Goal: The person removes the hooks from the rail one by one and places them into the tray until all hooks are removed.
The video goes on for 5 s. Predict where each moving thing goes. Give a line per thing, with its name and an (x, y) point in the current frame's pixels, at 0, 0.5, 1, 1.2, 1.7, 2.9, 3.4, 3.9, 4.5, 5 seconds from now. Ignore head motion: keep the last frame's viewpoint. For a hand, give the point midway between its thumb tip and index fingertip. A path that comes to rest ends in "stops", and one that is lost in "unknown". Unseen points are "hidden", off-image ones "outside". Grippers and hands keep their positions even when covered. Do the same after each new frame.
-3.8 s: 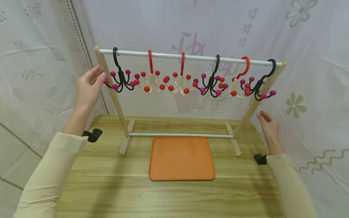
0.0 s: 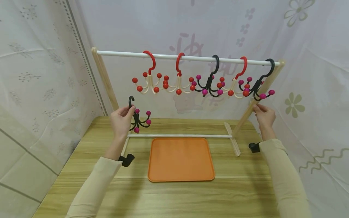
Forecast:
black multi-prong hook with pink balls: (136, 118) (149, 130) (158, 138) (160, 142) (162, 146) stops
left hand: (129, 106) (143, 121) (152, 129) (156, 133) (158, 138) (135, 104) (131, 90) (137, 77) (147, 66) (151, 63)

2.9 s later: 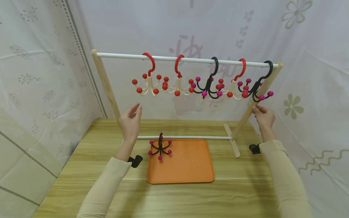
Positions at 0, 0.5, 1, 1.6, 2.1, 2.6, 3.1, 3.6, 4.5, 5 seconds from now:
cream and red multi-prong hook: (149, 82) (149, 82) (149, 82) (149, 82) (152, 82) (151, 81) (147, 79) (139, 77) (147, 99) (160, 113)
left hand: (135, 105) (130, 92) (137, 79) (147, 68) (151, 65) (146, 64) (142, 60) (133, 58) (142, 84) (157, 101)

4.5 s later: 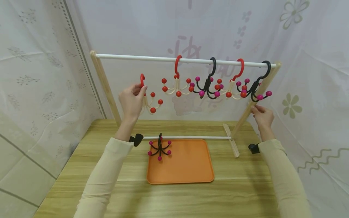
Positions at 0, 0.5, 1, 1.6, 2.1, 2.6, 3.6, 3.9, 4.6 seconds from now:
cream and red multi-prong hook: (146, 100) (159, 114) (171, 123) (178, 134) (182, 143) (180, 148) (178, 148) stops
left hand: (141, 85) (156, 102) (167, 111) (175, 124) (179, 137) (177, 143) (176, 142) (174, 129) (168, 82)

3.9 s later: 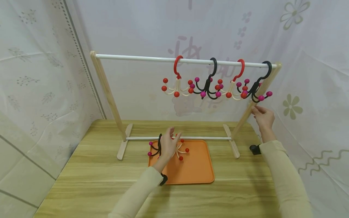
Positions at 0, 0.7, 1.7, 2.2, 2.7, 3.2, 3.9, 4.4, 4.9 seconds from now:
cream and red multi-prong hook: (178, 83) (178, 83) (177, 83) (177, 83) (176, 79) (172, 82) (178, 109) (189, 126) (197, 139)
left hand: (174, 130) (168, 82) (174, 65) (175, 66) (174, 62) (170, 66) (175, 97) (186, 116) (195, 131)

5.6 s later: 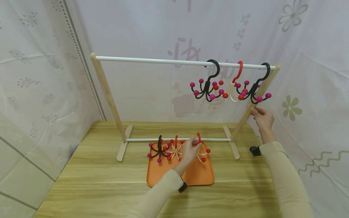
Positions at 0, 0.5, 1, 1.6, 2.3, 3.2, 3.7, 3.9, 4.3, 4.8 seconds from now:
left hand: (198, 144) (197, 147) (197, 146) (198, 148) (196, 145) (136, 83) (94, 73) (95, 79) (102, 88) (104, 92)
right hand: (251, 107) (251, 107) (252, 107) (251, 107) (251, 107) (251, 107) (251, 107) (251, 107) (250, 109) (240, 118)

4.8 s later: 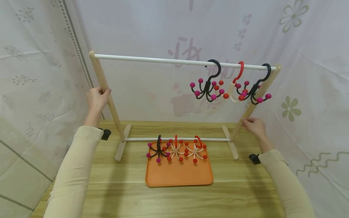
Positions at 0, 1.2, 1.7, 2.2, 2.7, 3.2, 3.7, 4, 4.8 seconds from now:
black multi-prong hook with pink balls: (207, 86) (207, 86) (208, 86) (206, 83) (197, 107) (180, 136) (164, 159) (161, 165) (157, 170)
right hand: (239, 119) (217, 71) (213, 70) (211, 68) (200, 97) (179, 130) (161, 157) (156, 163) (151, 170)

